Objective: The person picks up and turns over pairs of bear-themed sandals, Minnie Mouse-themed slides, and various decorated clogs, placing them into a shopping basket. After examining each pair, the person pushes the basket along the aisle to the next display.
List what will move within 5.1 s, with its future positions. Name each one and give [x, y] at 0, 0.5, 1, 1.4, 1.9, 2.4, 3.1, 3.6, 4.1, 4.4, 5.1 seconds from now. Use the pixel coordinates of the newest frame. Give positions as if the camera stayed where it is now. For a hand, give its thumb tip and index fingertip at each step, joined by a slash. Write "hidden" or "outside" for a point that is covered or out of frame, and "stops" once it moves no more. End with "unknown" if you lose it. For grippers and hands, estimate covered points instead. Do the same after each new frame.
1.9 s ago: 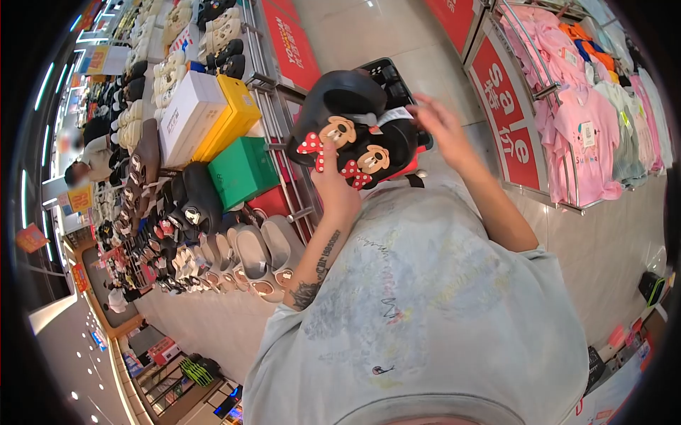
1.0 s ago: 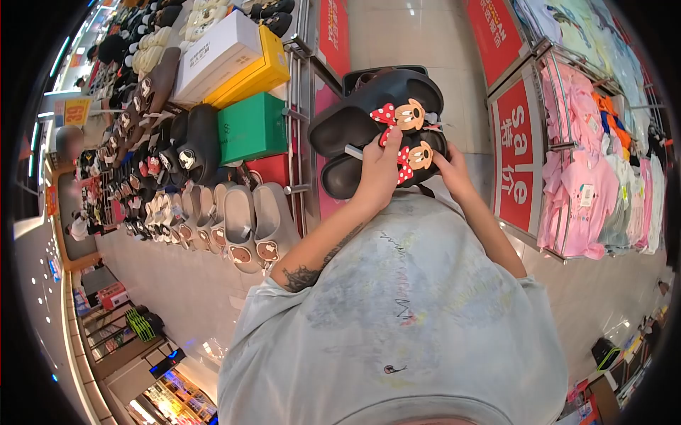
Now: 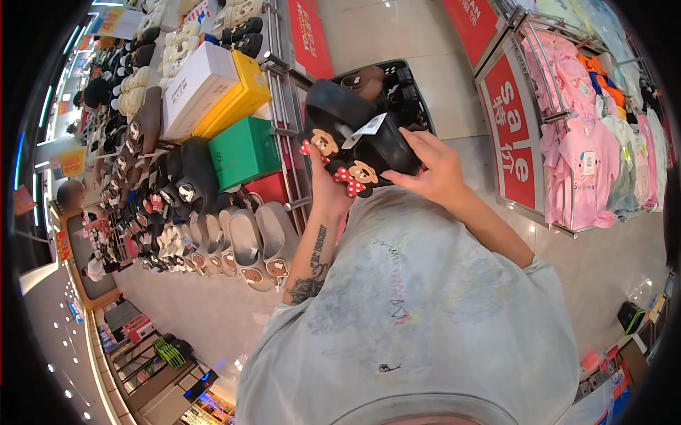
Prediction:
pair of black Minnie Mouse slides: [358, 136] [352, 140] [350, 134] [368, 148] [360, 134] [395, 138] [364, 113] [340, 126] [322, 166] [343, 140] [268, 171]
left hand: [307, 143]/[341, 135] [297, 158]/[334, 141] [357, 182]/[345, 176] [395, 209]/[386, 189] [391, 187]/[389, 172] [394, 182]/[391, 175] [404, 165]/[388, 163] [280, 137]/[319, 115] [283, 140]/[325, 119] [276, 150]/[311, 127] [280, 171]/[268, 171]
right hand: [388, 174]/[404, 129] [394, 196]/[402, 141] [412, 182]/[420, 136] [413, 177]/[413, 143] [474, 141]/[460, 112] [453, 125]/[429, 116] [462, 117]/[438, 107] [424, 117]/[403, 115] [399, 104]/[372, 100] [384, 119]/[377, 110] [282, 160]/[266, 137]

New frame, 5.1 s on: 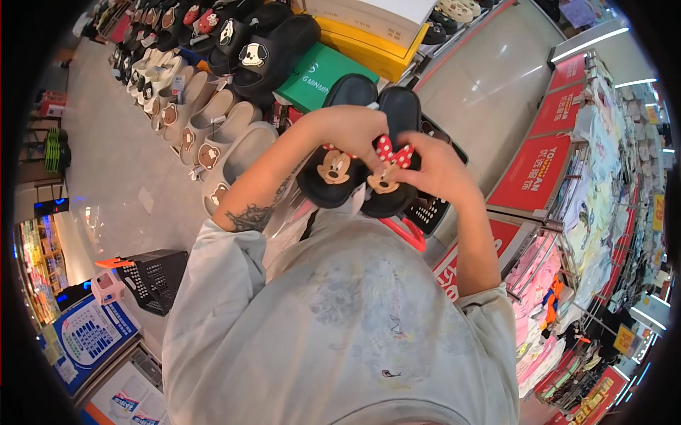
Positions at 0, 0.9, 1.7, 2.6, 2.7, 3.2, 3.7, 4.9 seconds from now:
pair of black Minnie Mouse slides: [362, 147] [342, 73] [345, 76] [350, 76] stops
black shopping basket with red handle: [430, 197] [430, 197] [430, 197] [419, 177] [421, 177] [430, 170] [450, 136] [489, 94]
left hand: [382, 168]/[363, 149] [328, 72]/[361, 55] [327, 89]/[306, 40] [386, 217]/[378, 215] [381, 212]/[372, 212] [389, 212]/[377, 213] [428, 165]/[417, 165] [475, 120]/[463, 121]
right hand: [397, 166]/[403, 132] [362, 97]/[377, 86] [357, 113]/[386, 68] [399, 227]/[397, 232] [396, 224]/[396, 231] [402, 221]/[403, 231] [438, 180]/[437, 193] [487, 128]/[484, 141]

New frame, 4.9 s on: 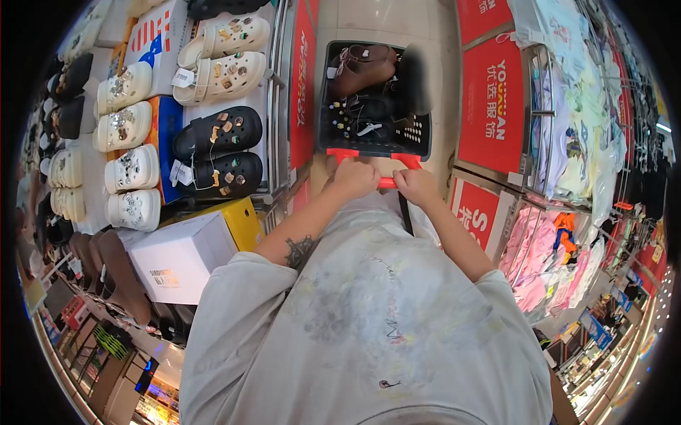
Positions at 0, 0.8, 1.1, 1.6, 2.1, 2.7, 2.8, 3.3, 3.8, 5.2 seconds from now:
black shopping basket with red handle: [376, 102] [368, 104] [368, 104] [368, 104] [368, 104] [368, 104] [368, 104] [368, 104] [372, 115] [346, 51]
pair of brown cartoon slides: [362, 69] [362, 78] [362, 82] [379, 94] [205, 225] [173, 281] [173, 280] [168, 277] stops
left hand: [376, 173]/[365, 180] [342, 71]/[348, 62] [339, 75]/[342, 73] [360, 98]/[359, 95] [179, 260]/[175, 257] [139, 289]/[134, 285] [143, 286]/[137, 280] [193, 387]/[182, 380] [365, 185]/[355, 179] [292, 87]/[287, 95]
right hand: [395, 173]/[403, 182] [336, 92]/[343, 86] [336, 89]/[341, 94] [391, 123]/[402, 122] [252, 259]/[258, 243] [188, 304]/[191, 287] [188, 307]/[188, 293] [300, 233]/[280, 210] [387, 188]/[387, 178] [406, 104]/[412, 99]

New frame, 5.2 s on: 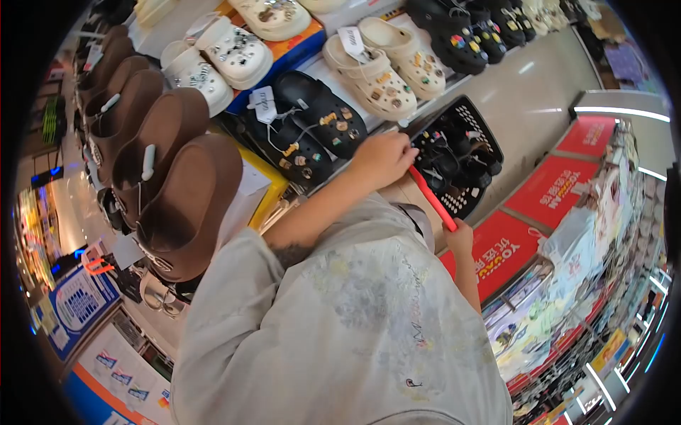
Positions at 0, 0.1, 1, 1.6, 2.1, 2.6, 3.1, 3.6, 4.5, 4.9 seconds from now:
black shopping basket with red handle: [453, 157] [451, 156] [446, 145] [464, 145] stops
pair of black clogs with gold and brown charms: [303, 127] [303, 127] [314, 126] [358, 132] [366, 129] [369, 109] [374, 112] [373, 112] [364, 121] [368, 125]
left hand: [414, 159]/[403, 156] [378, 127]/[362, 126] [338, 125]/[316, 127] [360, 150]/[358, 162] [368, 144]/[366, 152] [336, 107]/[358, 106] [342, 117]/[365, 115] [341, 116]/[366, 115] [326, 115]/[350, 111] [345, 134]/[357, 137]
right hand: [444, 226]/[450, 226] [444, 224]/[451, 222] [384, 177]/[384, 170] [394, 147]/[398, 108] [401, 146]/[410, 109] [415, 150]/[418, 120] [412, 137]/[419, 121] [418, 148]/[430, 119] [417, 184]/[418, 140] [435, 188]/[432, 134]

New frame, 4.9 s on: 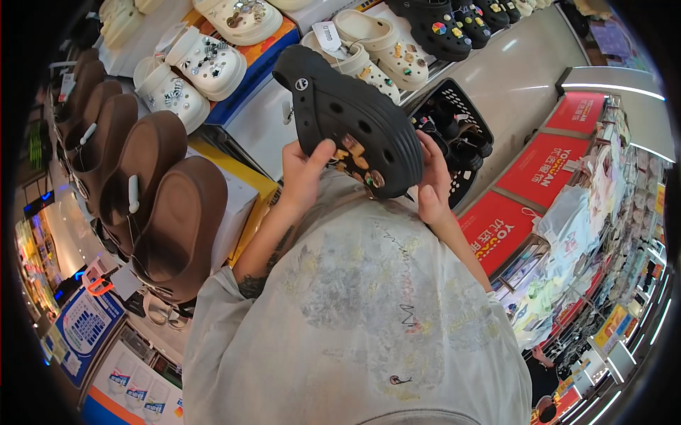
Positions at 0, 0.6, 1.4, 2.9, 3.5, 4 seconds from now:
pair of black clogs with gold and brown charms: [351, 127] [354, 118] [360, 126] [350, 104] [317, 90] [367, 93]
left hand: [328, 141]/[341, 140] [378, 182]/[357, 164] [357, 187]/[359, 170] [282, 109]/[336, 103] [257, 112]/[291, 91] [349, 116]/[337, 94]
right hand: [425, 190]/[419, 131] [401, 175]/[426, 129] [414, 171]/[417, 136] [396, 177]/[394, 137] [378, 184]/[390, 124] [391, 181]/[409, 128]

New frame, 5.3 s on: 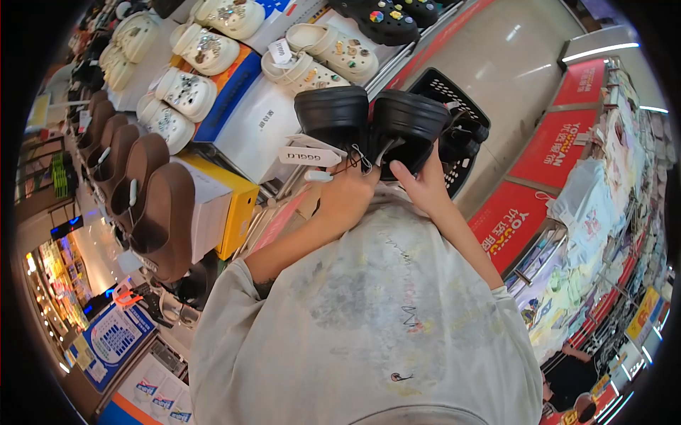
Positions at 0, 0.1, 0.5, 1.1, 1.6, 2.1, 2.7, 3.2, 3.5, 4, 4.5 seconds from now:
pair of black clogs with gold and brown charms: [370, 127] [375, 130] [385, 138] [291, 132] [318, 160] [317, 134] [272, 147] [262, 138] [260, 138] [252, 128] [265, 136]
left hand: [371, 180]/[379, 159] [369, 183]/[381, 160] [375, 181]/[389, 156] [283, 117]/[302, 116] [285, 132]/[306, 130] [268, 106]/[294, 106] [278, 160]/[276, 134] [262, 152]/[240, 127] [262, 150]/[241, 123] [283, 138]/[260, 116] [405, 169]/[405, 160]
right hand: [392, 167]/[420, 121] [396, 167]/[417, 124] [403, 170]/[413, 135] [431, 141]/[420, 116] [401, 126]/[369, 127] [393, 105]/[393, 88] [298, 141]/[294, 129] [275, 131]/[270, 120] [273, 133]/[268, 120] [365, 146]/[356, 126] [413, 179]/[416, 184]

